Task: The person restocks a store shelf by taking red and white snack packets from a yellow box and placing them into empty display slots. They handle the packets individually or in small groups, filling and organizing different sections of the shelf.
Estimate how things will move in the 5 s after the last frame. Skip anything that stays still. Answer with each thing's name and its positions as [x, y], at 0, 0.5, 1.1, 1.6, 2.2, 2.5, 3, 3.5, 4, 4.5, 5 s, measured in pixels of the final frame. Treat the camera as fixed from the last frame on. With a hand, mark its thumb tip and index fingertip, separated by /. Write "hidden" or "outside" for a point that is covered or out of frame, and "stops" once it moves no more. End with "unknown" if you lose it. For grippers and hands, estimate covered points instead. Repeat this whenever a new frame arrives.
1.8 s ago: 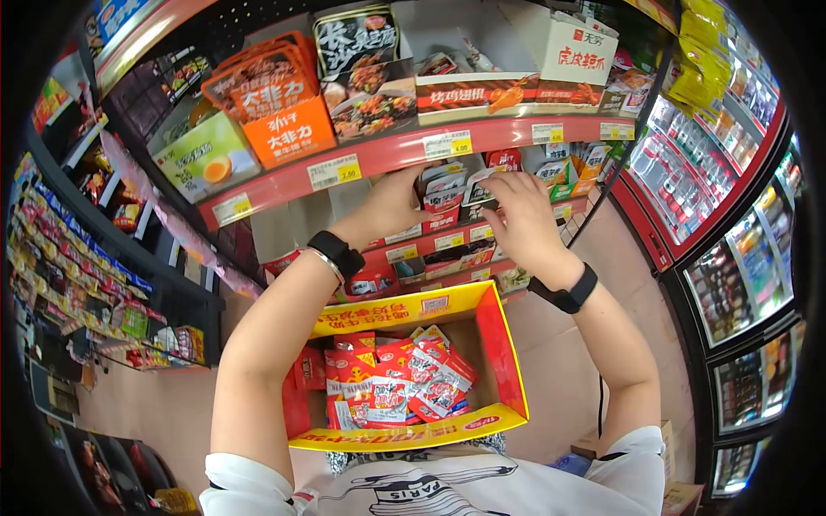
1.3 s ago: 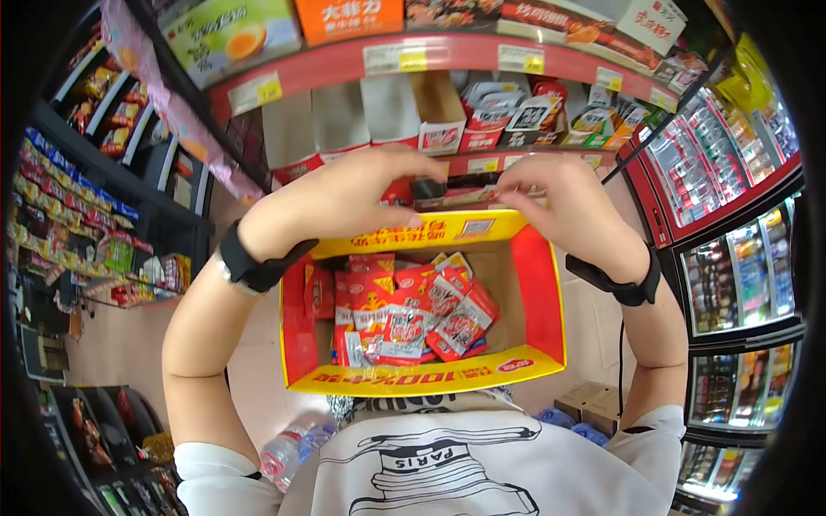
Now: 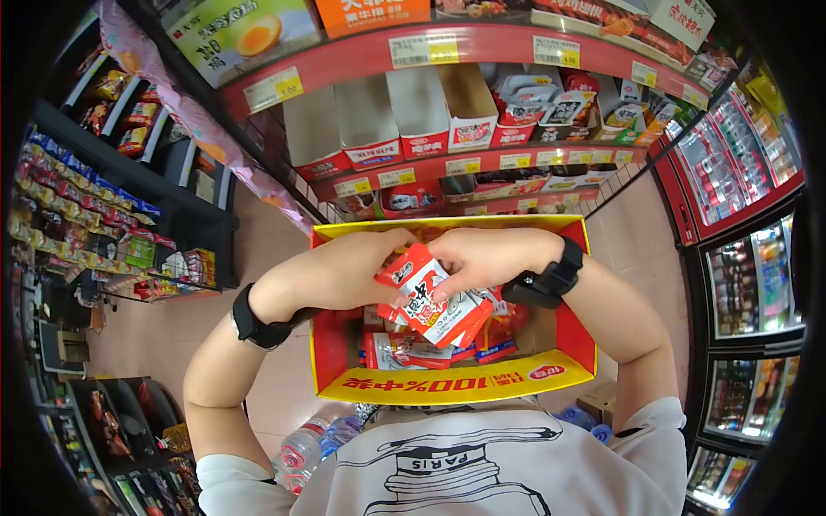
small stack of red and white snack packets: [431, 297] [420, 244] [432, 216] [441, 248] [532, 200] [535, 144] [484, 90] [456, 105] [463, 101] [462, 119] [476, 110]
left hand: [403, 305]/[414, 258] [384, 254]/[393, 207] [399, 214]/[412, 183] [434, 236]/[432, 199] [487, 231]/[486, 212] [476, 166]/[468, 142] [448, 145]/[451, 120] [448, 155]/[459, 122] [455, 145]/[459, 116] [442, 142]/[450, 136] [392, 226]/[398, 206]
right hand: [438, 306]/[421, 286] [441, 244]/[416, 216] [450, 203]/[440, 167] [452, 248]/[444, 192] [544, 213]/[554, 176] [554, 153]/[553, 119] [500, 104]/[498, 83] [478, 107]/[477, 104] [477, 89]/[468, 74] [475, 117]/[468, 103] [459, 299]/[458, 292]

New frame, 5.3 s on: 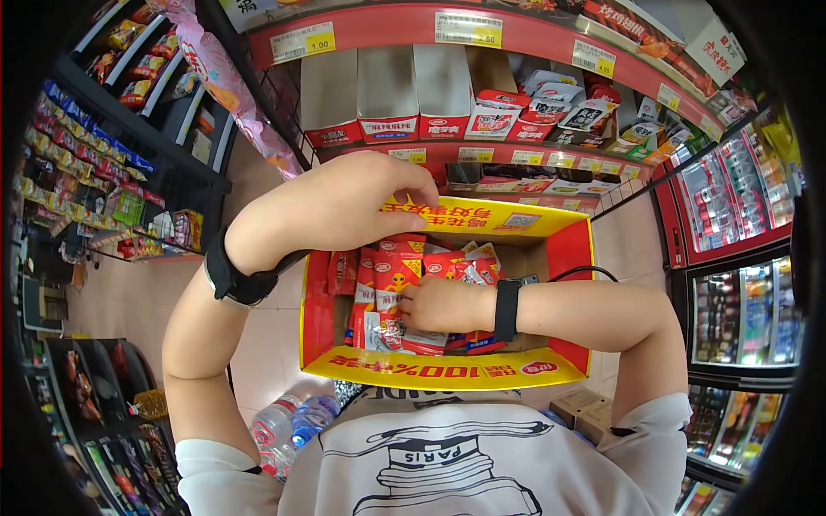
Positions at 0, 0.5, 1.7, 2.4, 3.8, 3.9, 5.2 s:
red and white snack packets: [423, 333] [447, 311] [486, 197] [593, 118] [497, 85] [485, 87] [503, 98]
left hand: [417, 225]/[426, 199] [419, 231]/[427, 204] [461, 212]/[449, 207] [484, 114]/[487, 83] [452, 71]/[461, 57] [451, 70]/[468, 61] [480, 114]/[489, 87]
right hand: [424, 322]/[417, 317] [451, 298]/[439, 290] [501, 172]/[497, 121] [601, 118]/[602, 104] [507, 91]/[503, 83] [497, 96]/[490, 89] [554, 186]/[552, 181]

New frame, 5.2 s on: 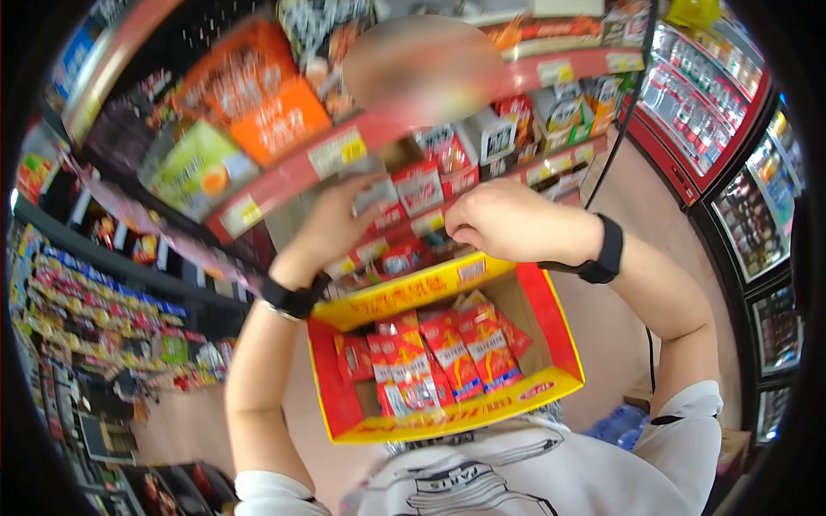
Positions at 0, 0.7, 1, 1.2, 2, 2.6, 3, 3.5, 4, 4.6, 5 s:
red and white snack packet: [413, 396] [413, 396] [413, 401] [417, 401] [396, 183] [416, 164] [424, 155] [410, 152] [406, 162] [404, 169] [399, 170]
left hand: [384, 209]/[385, 179] [350, 383]/[357, 355] [347, 380]/[354, 353] [348, 382]/[353, 351] [371, 211]/[365, 204] [398, 183]/[384, 164] [393, 175]/[392, 160] [381, 162]/[377, 152] [386, 165]/[382, 157] [385, 187]/[389, 164] [366, 322]/[377, 285]
right hand: [463, 239]/[462, 234] [421, 379]/[418, 376] [421, 390]/[412, 385] [425, 396]/[422, 387] [415, 189]/[415, 190] [427, 159]/[424, 147] [436, 137]/[438, 139] [430, 131]/[425, 136] [424, 171]/[415, 157] [435, 175]/[417, 160] [454, 341]/[458, 333]

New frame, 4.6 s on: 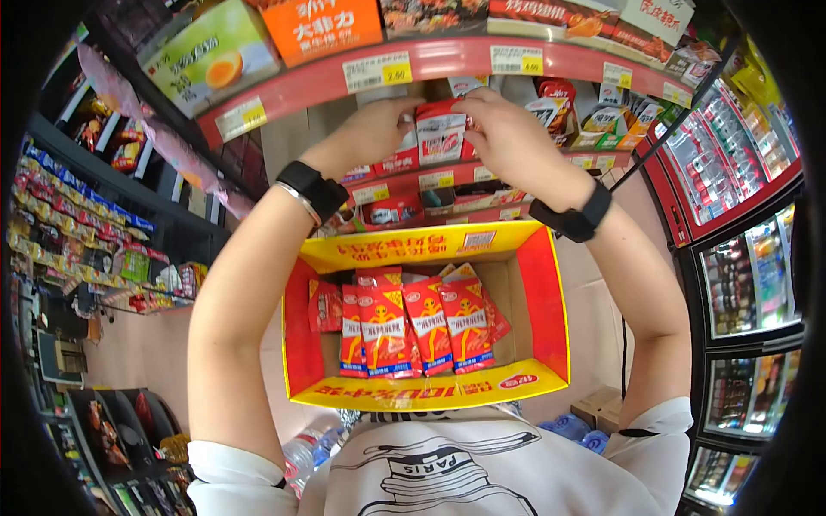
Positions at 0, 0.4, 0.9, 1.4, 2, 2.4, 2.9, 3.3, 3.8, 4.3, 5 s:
bunch of red packets with a yellow figure: [449, 325] [449, 325] [447, 328] [443, 335] [370, 308] [351, 286] [265, 160] [317, 137] [319, 131] [336, 143] [326, 146]
left hand: [409, 129]/[420, 106] [366, 270]/[386, 229] unknown
right hand: [474, 129]/[459, 108] [448, 311]/[453, 304] [442, 300]/[444, 293] [425, 303]/[424, 300] [378, 285]/[377, 273] [355, 251]/[347, 224] [274, 159]/[276, 135] [325, 125]/[326, 111] [325, 138]/[328, 122] [336, 142]/[348, 117] [354, 236]/[357, 218]

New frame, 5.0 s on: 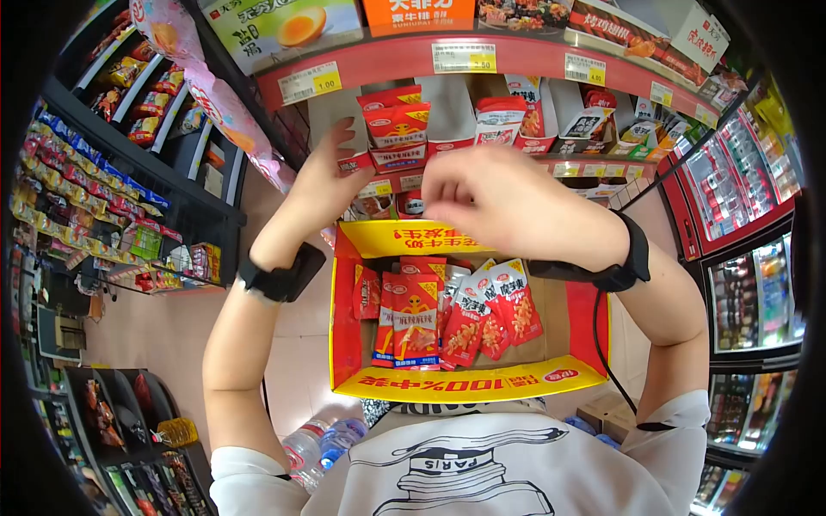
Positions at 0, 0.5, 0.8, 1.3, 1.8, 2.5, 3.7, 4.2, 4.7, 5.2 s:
bunch of red packets with a yellow figure: [414, 319] [412, 323] [415, 321] [407, 332] [411, 266] [520, 152] [402, 108] [405, 118] [394, 125] [396, 124]
left hand: [371, 172]/[350, 124] [365, 240]/[365, 195] [366, 265]/[371, 234] [370, 268]/[373, 243] [408, 318]/[414, 269] [495, 211]/[495, 161] [372, 98]/[373, 90] [368, 93]/[369, 85] [359, 108]/[367, 98] [359, 89]/[376, 101]
right hand: [438, 217]/[441, 199] [433, 305]/[422, 284] [431, 302]/[430, 261] [417, 325]/[420, 305] [439, 267]/[443, 237] [525, 172]/[518, 145] [416, 106]/[412, 97] [416, 110]/[428, 99] [404, 129]/[417, 101] [415, 143]/[420, 88]

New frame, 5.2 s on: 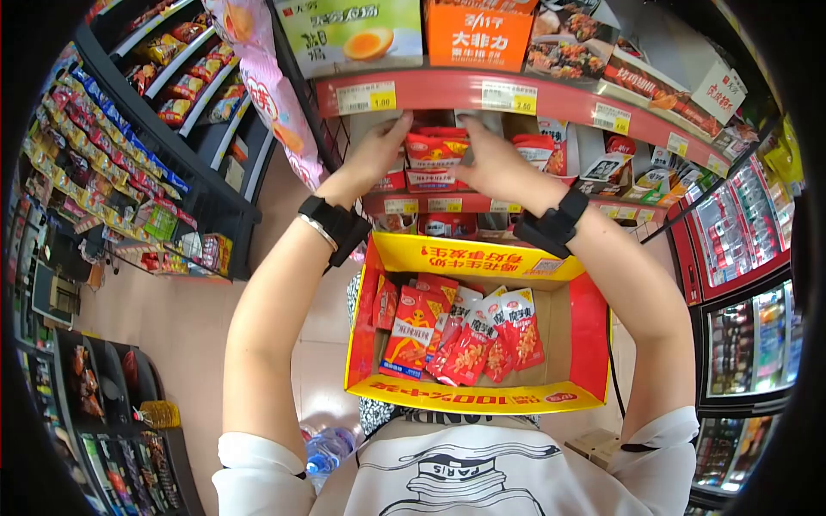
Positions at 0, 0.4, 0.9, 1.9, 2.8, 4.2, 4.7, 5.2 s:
bunch of red packets with a yellow figure: [414, 328] [414, 328] [417, 329] [410, 336] [501, 163] [434, 146] [431, 150] [436, 145]
left hand: [406, 110]/[418, 124] [393, 151]/[382, 141] [396, 285]/[402, 275] [389, 294]/[399, 254] [452, 213]/[441, 163] [412, 131]/[417, 115] [407, 144]/[413, 128] [414, 144]/[417, 121]
right hand: [452, 168]/[462, 118] [466, 266]/[476, 256] [454, 327]/[460, 314] [423, 330]/[418, 319] [500, 178]/[496, 137] [439, 155]/[453, 133] [452, 168]/[459, 108] [459, 164]/[464, 111]

